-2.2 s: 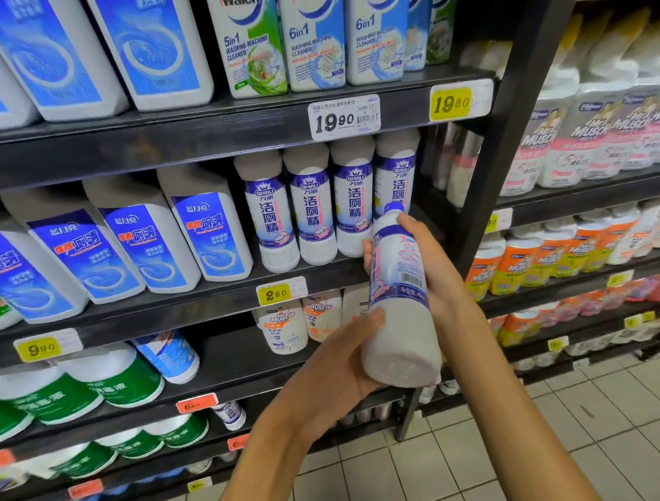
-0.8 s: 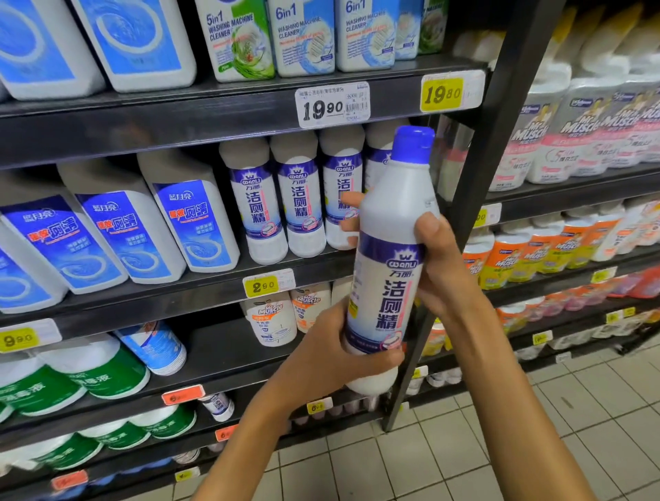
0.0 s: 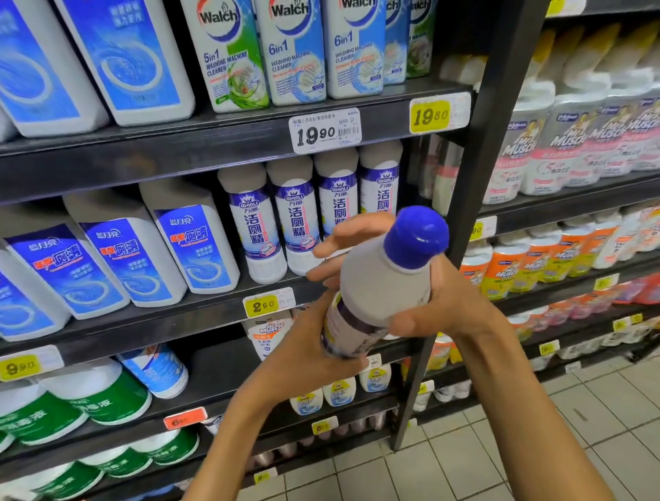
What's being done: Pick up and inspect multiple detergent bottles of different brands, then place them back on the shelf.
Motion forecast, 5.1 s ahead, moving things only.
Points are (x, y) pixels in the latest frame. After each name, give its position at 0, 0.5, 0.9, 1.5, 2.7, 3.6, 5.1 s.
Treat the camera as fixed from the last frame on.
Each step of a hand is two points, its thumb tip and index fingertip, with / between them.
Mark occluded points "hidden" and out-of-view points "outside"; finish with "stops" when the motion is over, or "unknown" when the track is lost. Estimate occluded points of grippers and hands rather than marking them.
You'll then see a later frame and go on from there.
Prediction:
white toilet cleaner bottle with blue cap: (371, 289) (356, 253) (380, 268) (416, 214) (419, 203) (414, 184) (422, 183)
left hand: (367, 357)/(359, 305) (374, 327)/(350, 282) (388, 340)/(376, 300) (420, 266)/(407, 232) (421, 260)/(410, 233) (391, 263)/(394, 238) (380, 270)/(366, 233)
right hand: (358, 302)/(336, 219) (364, 201)/(346, 186) (372, 221)/(368, 205) (403, 180)/(437, 145) (405, 155)/(430, 133) (410, 184)/(448, 147) (371, 175)/(396, 155)

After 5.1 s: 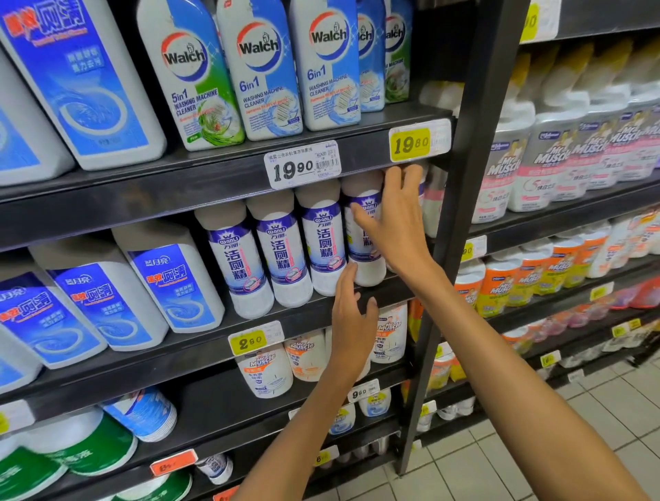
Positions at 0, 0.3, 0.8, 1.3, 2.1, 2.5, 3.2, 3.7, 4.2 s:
white toilet cleaner bottle with blue cap: (363, 229) (363, 227) (367, 250) (352, 308) (320, 400) (325, 398) (334, 392) (342, 389) (343, 358)
left hand: (370, 299)/(354, 261) (373, 299)/(354, 261) (390, 302)/(351, 266) (345, 361)/(352, 335) unknown
right hand: (355, 204)/(379, 182) (350, 200)/(380, 181) (350, 223)/(372, 182) (342, 231)/(334, 234) (320, 292)/(302, 306) (317, 303)/(315, 311) (328, 288)/(315, 305) (325, 300)/(307, 320) (340, 251)/(314, 259)

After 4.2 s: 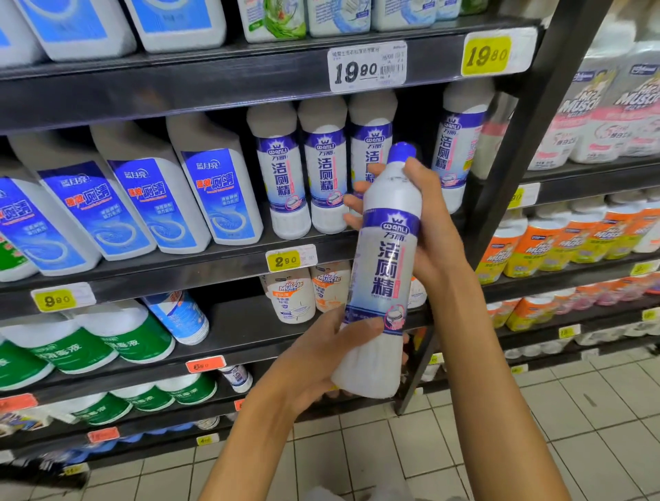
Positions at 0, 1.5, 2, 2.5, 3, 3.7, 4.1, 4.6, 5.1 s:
white toilet cleaner bottle with blue cap: (382, 274) (377, 240) (401, 213) (422, 173) (425, 145) (420, 139) (414, 136) stops
white toilet cleaner bottle with blue cap: (370, 147) (370, 147) (370, 147) (370, 147) (370, 147) (370, 147) (370, 147) (374, 155) (366, 177)
left hand: (388, 329)/(394, 309) (342, 267)/(396, 286) (409, 276)/(395, 253) (429, 252)/(392, 212) (419, 224)/(390, 190) (418, 214)/(388, 184) (378, 220)/(361, 195) (375, 220)/(348, 192) (388, 237)/(348, 206)
right hand: (395, 165)/(364, 174) (388, 146)/(353, 153) (379, 174)/(418, 151) (406, 130)/(432, 107) (409, 104)/(438, 93) (410, 132)/(435, 117) (386, 121)/(415, 106) (361, 117)/(389, 110) (363, 131)/(381, 102)

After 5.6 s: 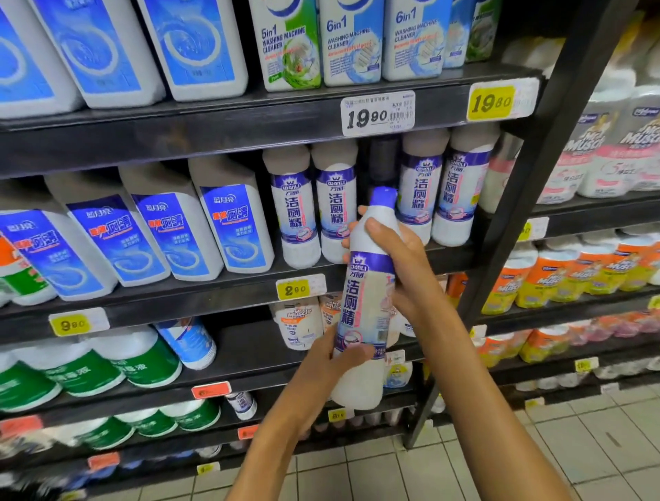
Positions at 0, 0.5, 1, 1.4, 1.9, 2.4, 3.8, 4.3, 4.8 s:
white toilet cleaner bottle with blue cap: (368, 300) (360, 319) (369, 332) (370, 339) (379, 285) (365, 286) (389, 229) (384, 199) (387, 186)
left hand: (378, 345)/(373, 319) (338, 322)/(379, 342) (343, 329)/(401, 344) (350, 359)/(394, 359) (392, 362)/(362, 317) (377, 348)/(357, 297) (399, 271)/(392, 260) (393, 262)/(358, 231) (391, 255)/(361, 227)
right hand: (360, 222)/(356, 214) (381, 224)/(349, 237) (384, 230)/(361, 247) (387, 236)/(368, 254) (385, 233)/(379, 217) (357, 313)/(348, 225) (378, 189)/(398, 175) (373, 161)/(394, 149) (371, 177)/(402, 146)

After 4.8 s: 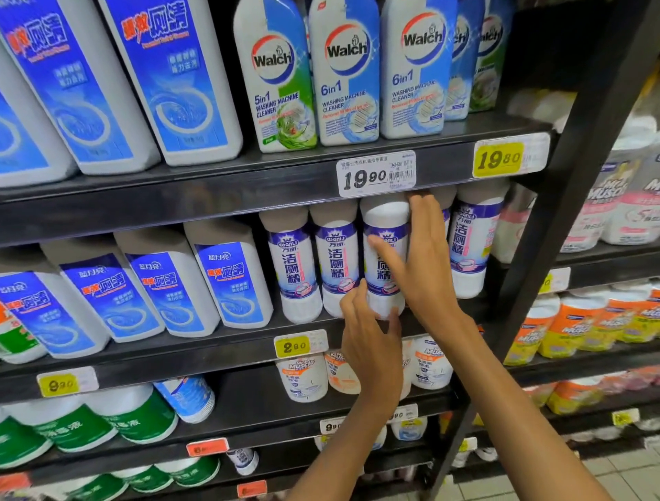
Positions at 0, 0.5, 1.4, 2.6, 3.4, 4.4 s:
white toilet cleaner bottle with blue cap: (386, 256) (374, 250) stops
white toilet cleaner bottle with blue cap: (337, 256) (337, 256) (333, 260) (341, 366) (345, 385) (344, 375)
left hand: (398, 310)/(364, 281) (399, 321)/(370, 278) (351, 321)/(319, 281) (353, 435)/(353, 383) (318, 399)/(358, 398) (327, 398)/(363, 388)
right hand: (373, 232)/(405, 199) (378, 236)/(406, 213) (318, 224)/(357, 222) (357, 260)/(328, 256) (339, 280)/(329, 284) (329, 265)/(317, 277)

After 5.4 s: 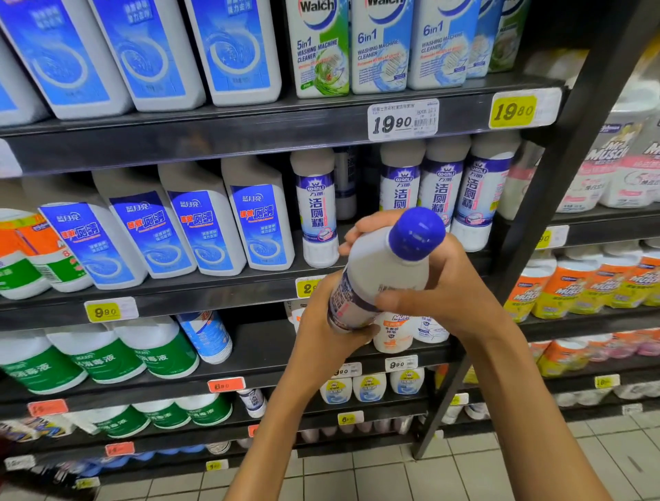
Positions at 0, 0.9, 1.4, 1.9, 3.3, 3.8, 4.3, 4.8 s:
white toilet cleaner bottle with blue cap: (376, 274) (379, 271) (369, 253) (356, 213) (358, 178) stops
white toilet cleaner bottle with blue cap: (317, 208) (317, 208) (317, 208) (317, 208) (317, 208) (316, 211) (315, 232) (339, 273)
left hand: (378, 324)/(355, 273) (355, 305)/(386, 305) (383, 307)/(364, 281) (371, 255)/(337, 231) (331, 259)/(310, 229) (336, 251)/(297, 233) (342, 286)/(307, 263) (362, 340)/(353, 307)
right hand: (368, 289)/(360, 222) (380, 197)/(366, 191) (351, 218)/(382, 198) (349, 173)/(376, 151) (336, 197)/(357, 164) (297, 187)/(332, 173) (300, 201)/(329, 163) (328, 206)/(308, 208)

